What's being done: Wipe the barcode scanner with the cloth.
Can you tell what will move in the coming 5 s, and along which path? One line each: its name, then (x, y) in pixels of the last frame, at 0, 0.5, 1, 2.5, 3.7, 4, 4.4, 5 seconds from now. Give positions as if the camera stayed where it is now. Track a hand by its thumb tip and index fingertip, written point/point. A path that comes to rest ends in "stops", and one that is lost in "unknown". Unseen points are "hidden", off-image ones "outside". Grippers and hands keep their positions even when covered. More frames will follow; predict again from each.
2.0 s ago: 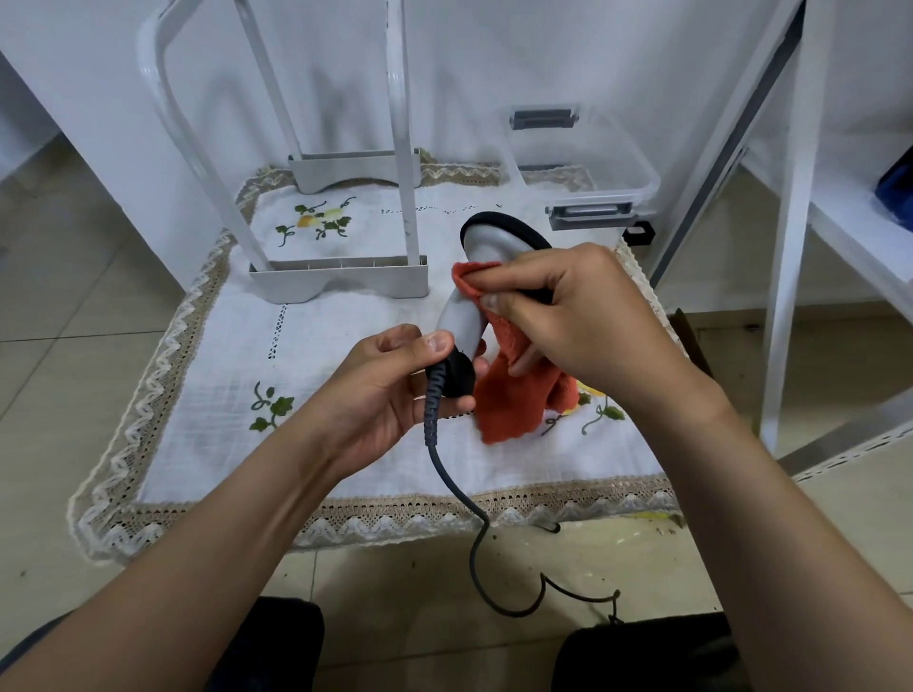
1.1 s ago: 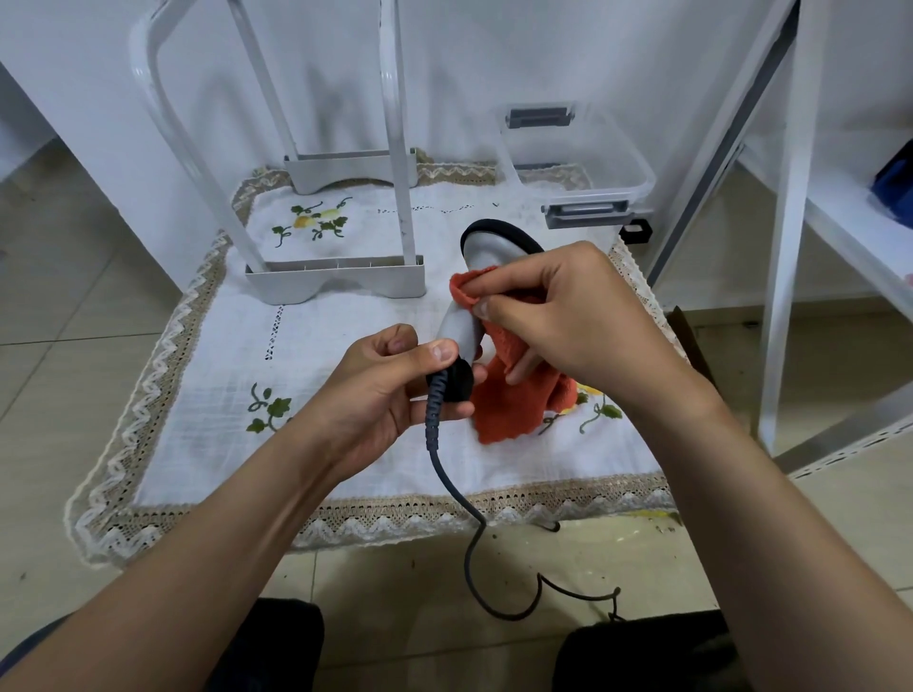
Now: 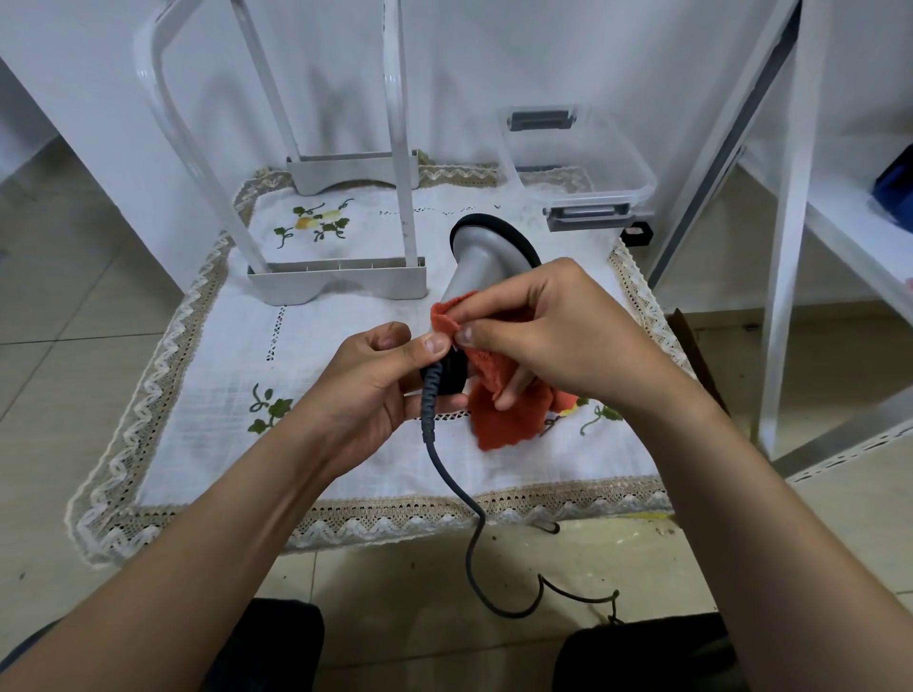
gray and black barcode scanner: (474, 274) (470, 265) (468, 271) (466, 291) (466, 293) (460, 294) stops
orange-red cloth: (499, 382) (502, 380) (501, 381) (516, 368) (514, 369) (511, 369) (510, 368) (504, 373)
left hand: (446, 341)/(401, 343) (443, 336)/(398, 345) (445, 340)/(393, 349) (446, 329)/(485, 335) (437, 322)/(480, 331) (430, 321)/(474, 328) stops
right hand: (470, 327)/(446, 316) (470, 316)/(452, 306) (466, 319)/(449, 309) (503, 272)/(488, 267) (502, 278)/(488, 274) (492, 285)/(480, 281) (484, 291)/(477, 287) (476, 296)/(468, 292)

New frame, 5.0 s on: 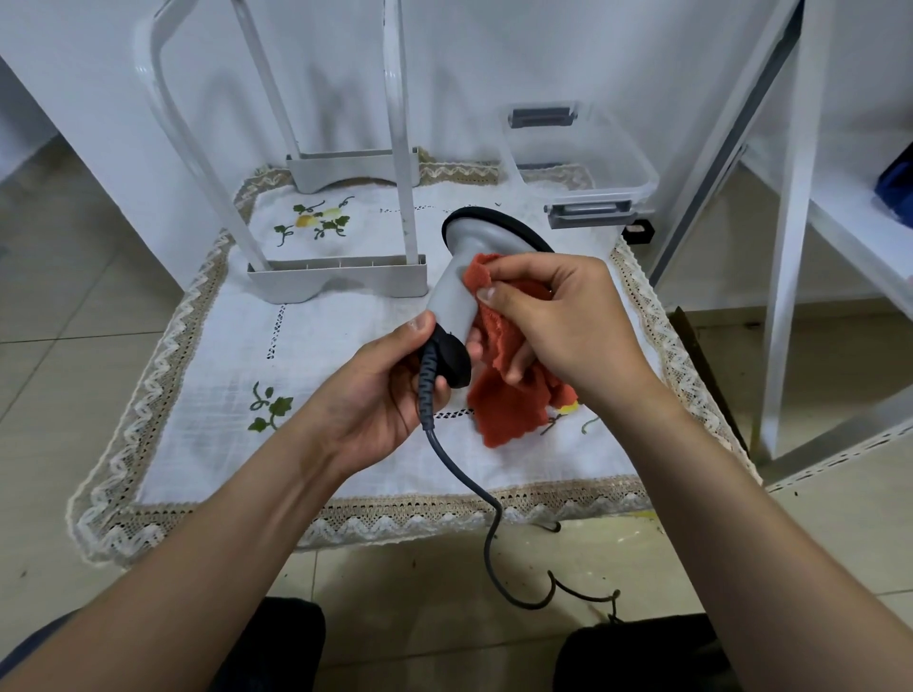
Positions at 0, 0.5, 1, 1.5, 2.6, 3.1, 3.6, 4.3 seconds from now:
gray and black barcode scanner: (455, 288) (455, 290) (469, 278) (468, 279) (467, 309) (459, 290) (469, 308) (466, 290)
left hand: (433, 314)/(472, 325) (435, 315)/(473, 327) (438, 321)/(463, 338) (437, 323)/(434, 328) (462, 348)/(397, 345) (453, 347)/(389, 346) (465, 353)/(402, 347) (452, 349)/(433, 324)
right hand: (477, 294)/(469, 289) (480, 298)/(469, 291) (477, 319)/(465, 314) (473, 331)/(458, 326) (503, 289)/(472, 280) (470, 330)/(447, 331) (517, 292)/(503, 285) (477, 339)/(453, 339)

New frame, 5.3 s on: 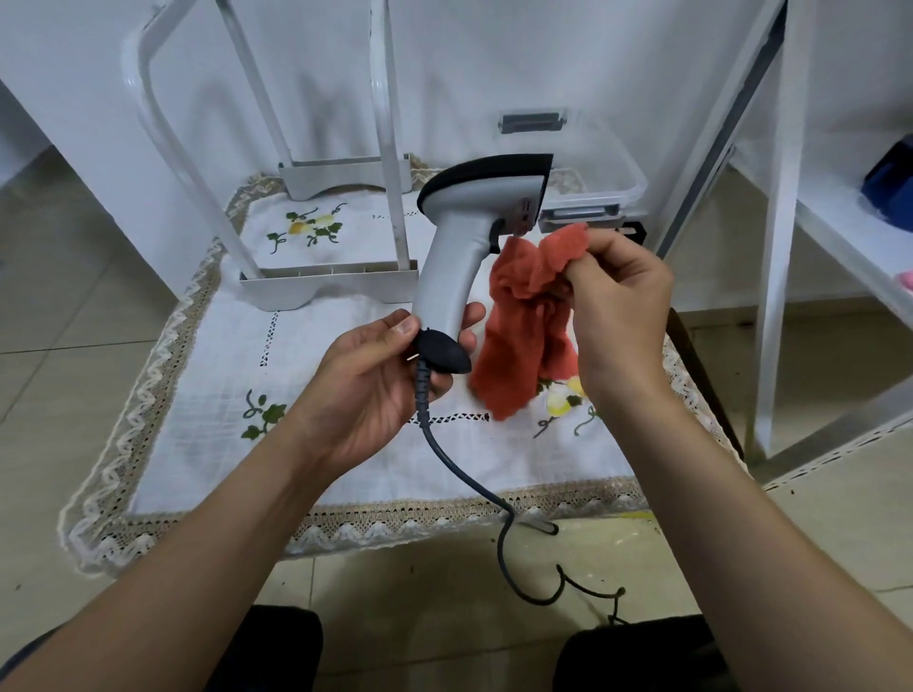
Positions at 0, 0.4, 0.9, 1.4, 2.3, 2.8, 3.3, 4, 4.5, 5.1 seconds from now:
gray and black barcode scanner: (459, 250) (474, 252) (474, 264) (484, 269) (473, 271) (452, 286) (463, 287) (470, 287) (488, 244) (492, 242)
orange-red cloth: (524, 317) (504, 318) (505, 311) (511, 318) (519, 314) (494, 315) (509, 322) (512, 320) (494, 334) (497, 334)
left hand: (421, 317)/(452, 312) (429, 324)/(442, 296) (426, 335)/(406, 326) (442, 327)/(465, 346) (443, 343)/(463, 352) (446, 345)/(470, 358) (450, 349)/(471, 363) (452, 350)/(471, 363) (444, 343)/(466, 358) (442, 342)/(459, 356)
right hand: (554, 264)/(541, 259) (526, 253)/(532, 259) (512, 256)/(502, 288) (505, 257)/(487, 272) (535, 242)/(535, 226) (495, 263)/(498, 236) (520, 254)/(514, 245) (523, 252)/(517, 245) (501, 272)/(495, 269) (493, 284)/(487, 278)

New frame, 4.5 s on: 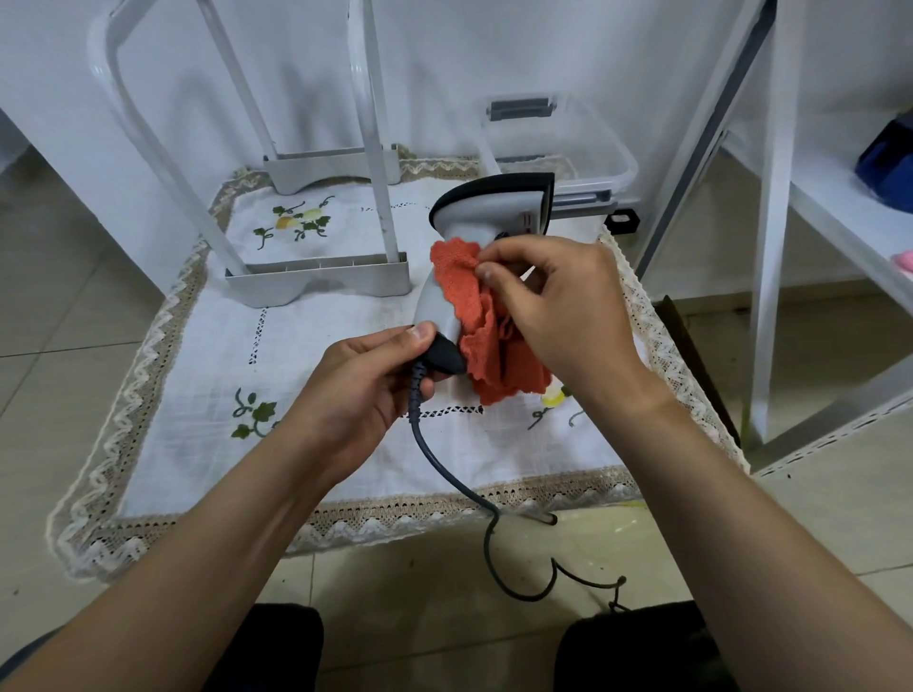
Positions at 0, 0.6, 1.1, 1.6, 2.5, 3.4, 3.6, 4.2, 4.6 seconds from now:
gray and black barcode scanner: (475, 233) (480, 230) (477, 237) (442, 250) (445, 254) (446, 237) (460, 239) (462, 251) (462, 260)
orange-red cloth: (485, 325) (487, 325) (484, 326) (501, 316) (475, 333) (504, 309) (494, 291) (500, 308) (496, 305)
left hand: (432, 335)/(456, 350) (431, 334)/(450, 349) (431, 334)/(450, 350) (408, 320)/(427, 328) (417, 324)/(434, 330) (411, 315)/(443, 319) (420, 316)/(456, 320) (430, 328)/(462, 330) (434, 331)/(460, 339)
right hand: (490, 262)/(484, 258) (482, 274)/(476, 268) (478, 277)/(471, 273) (533, 252)/(528, 247) (465, 290)/(455, 278) (525, 245)/(521, 238) (530, 238)/(522, 225) (509, 238)/(508, 236) (502, 249)/(503, 250)

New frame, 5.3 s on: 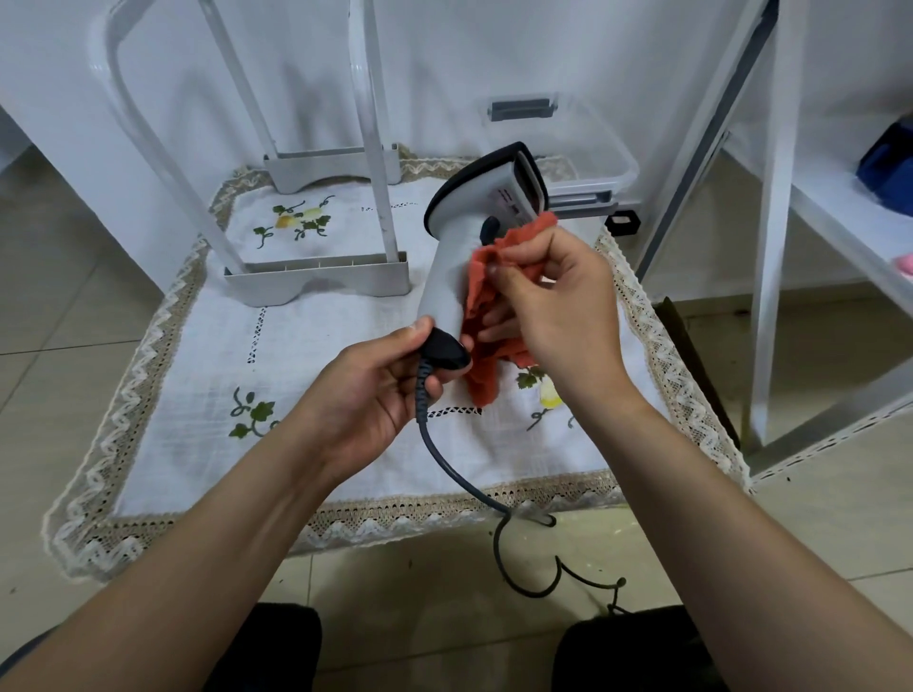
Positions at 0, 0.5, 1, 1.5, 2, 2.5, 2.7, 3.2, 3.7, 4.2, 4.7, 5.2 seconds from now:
gray and black barcode scanner: (459, 247) (456, 246) (448, 234) (448, 241) (474, 251) (469, 259) (469, 258) (471, 252) (444, 235) (437, 222) (490, 209) (530, 228)
orange-red cloth: (484, 300) (474, 316) (475, 323) (482, 331) (507, 304) (504, 311) (506, 308) (501, 307) (478, 332) (471, 331) (517, 288) (452, 300)
left hand: (432, 323)/(463, 329) (432, 323)/(456, 335) (427, 317)/(456, 324) (424, 320)/(449, 329) (454, 340)/(471, 340) (454, 348)/(465, 340) (456, 349)/(467, 342) (458, 346)/(471, 342) (432, 326)/(446, 321) (410, 305)/(429, 313) (459, 320)/(499, 326) (486, 321)/(534, 345)
right hand: (492, 269)/(504, 275) (482, 287)/(495, 286) (465, 302)/(481, 304) (482, 279)/(496, 281) (522, 236)/(534, 243) (503, 249)/(528, 262) (506, 254)/(525, 265) (503, 268)/(514, 271) (463, 303)/(479, 304) (472, 313)/(491, 302) (513, 267)/(529, 253) (510, 259)/(521, 254)

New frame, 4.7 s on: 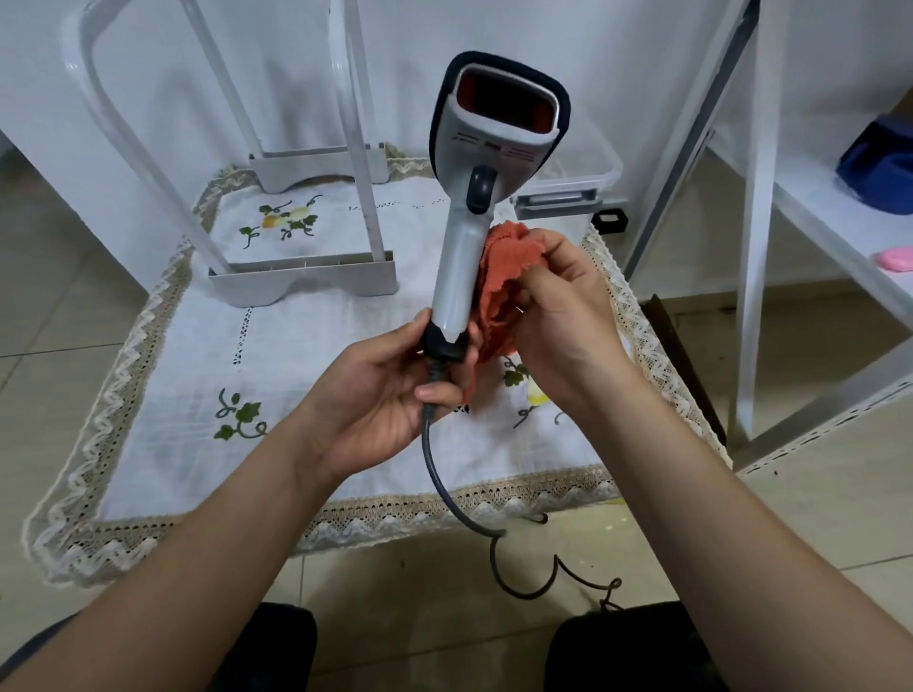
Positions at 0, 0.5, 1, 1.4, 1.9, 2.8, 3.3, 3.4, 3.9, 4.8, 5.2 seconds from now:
gray and black barcode scanner: (472, 207) (513, 226) (502, 233) (495, 218) (494, 230) (492, 237) (498, 240) stops
orange-red cloth: (501, 285) (437, 298) (440, 293) (438, 289) (523, 315) (536, 345) (543, 352) (543, 359) (544, 367) (543, 377) (543, 375)
left hand: (443, 318)/(483, 324) (471, 318)/(518, 342) (454, 312)/(513, 332) (454, 322)/(493, 326) (453, 329)/(480, 333) (459, 340)/(482, 342) (460, 348)/(480, 349) (461, 348)/(482, 349) (459, 345)/(485, 356) (454, 332)/(487, 348) (455, 334)/(484, 349)
right hand: (497, 265)/(512, 250) (494, 256)/(506, 251) (501, 254)/(505, 258) (524, 250)/(515, 260) (535, 238)/(541, 216) (516, 243)/(518, 235) (511, 254)/(512, 248) (516, 249)/(517, 242) (507, 262)/(508, 256) (498, 280)/(499, 275) (499, 276)/(500, 274)

